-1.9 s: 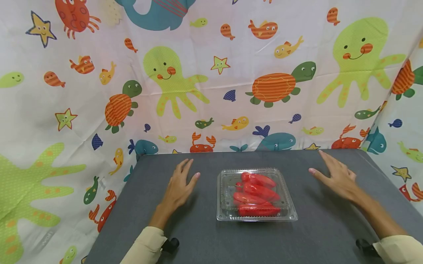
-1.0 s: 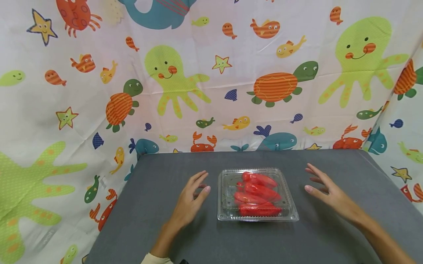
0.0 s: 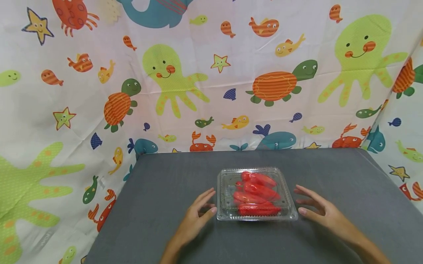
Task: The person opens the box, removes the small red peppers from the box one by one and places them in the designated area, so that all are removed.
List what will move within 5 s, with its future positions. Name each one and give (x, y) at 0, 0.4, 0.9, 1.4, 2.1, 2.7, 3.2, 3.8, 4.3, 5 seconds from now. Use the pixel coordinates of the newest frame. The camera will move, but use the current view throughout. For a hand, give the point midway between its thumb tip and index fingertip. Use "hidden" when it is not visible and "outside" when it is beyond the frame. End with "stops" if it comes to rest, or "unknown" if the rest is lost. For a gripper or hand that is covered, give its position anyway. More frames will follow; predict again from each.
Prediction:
left hand: (218, 198) (220, 201) (221, 201) (221, 200) (225, 203) (227, 203) (227, 202) (224, 203) stops
right hand: (296, 195) (294, 200) (293, 202) (293, 203) (292, 202) stops

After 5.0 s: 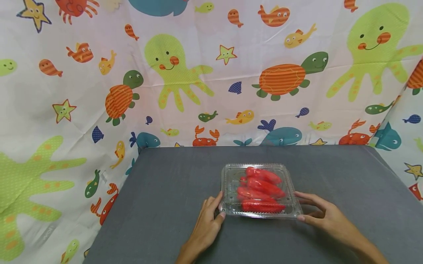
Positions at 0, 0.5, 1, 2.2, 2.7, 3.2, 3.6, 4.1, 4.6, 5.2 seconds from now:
clear plastic clamshell box: (260, 191) (260, 192) (261, 192) (260, 190) (260, 189) (260, 187) (260, 186) (258, 182) (257, 178) (257, 176)
right hand: (295, 202) (295, 202) (295, 202) (295, 200) (296, 197) (298, 188) (296, 179) (294, 170) (289, 163) (285, 157)

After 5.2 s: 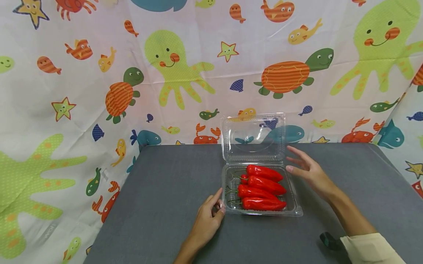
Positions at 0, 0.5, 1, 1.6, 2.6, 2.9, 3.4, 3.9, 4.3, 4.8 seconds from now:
left hand: (226, 196) (226, 196) (225, 197) (225, 195) (223, 179) (224, 182) (226, 185) stops
right hand: (287, 156) (286, 159) (286, 161) (289, 164) (288, 170) (283, 174) (273, 186) (267, 196) stops

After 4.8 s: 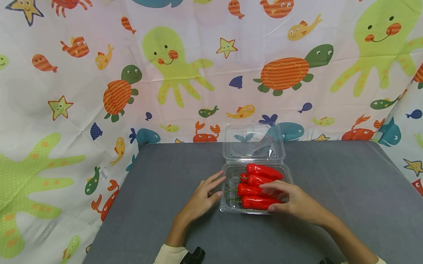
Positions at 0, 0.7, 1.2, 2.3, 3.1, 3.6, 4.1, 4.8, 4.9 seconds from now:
small red pepper: (262, 203) (262, 203) (262, 204) (265, 194) (279, 173) (296, 162) (307, 157) (310, 161) (310, 162)
right hand: (265, 197) (267, 199) (266, 202) (273, 193) (287, 174) (305, 162) (315, 159) (317, 162) (317, 162)

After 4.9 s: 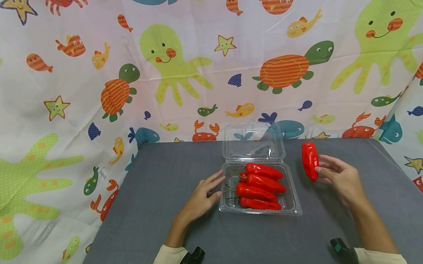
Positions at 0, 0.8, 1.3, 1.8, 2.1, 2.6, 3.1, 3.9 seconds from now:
small red pepper: (310, 161) (306, 169) stops
right hand: (317, 161) (313, 168) (314, 169) (317, 165) (314, 161) (307, 160) (291, 166) (271, 184)

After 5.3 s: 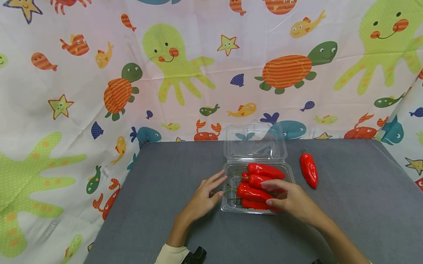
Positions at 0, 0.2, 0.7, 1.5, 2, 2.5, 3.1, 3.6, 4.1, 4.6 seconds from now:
small red pepper: (256, 194) (256, 194) (257, 195) (261, 190) (268, 184) (285, 171) (306, 161) (317, 159) (325, 161) (328, 165)
right hand: (264, 192) (263, 193) (264, 194) (269, 189) (277, 182) (293, 169) (314, 161) (324, 159) (330, 161) (331, 166)

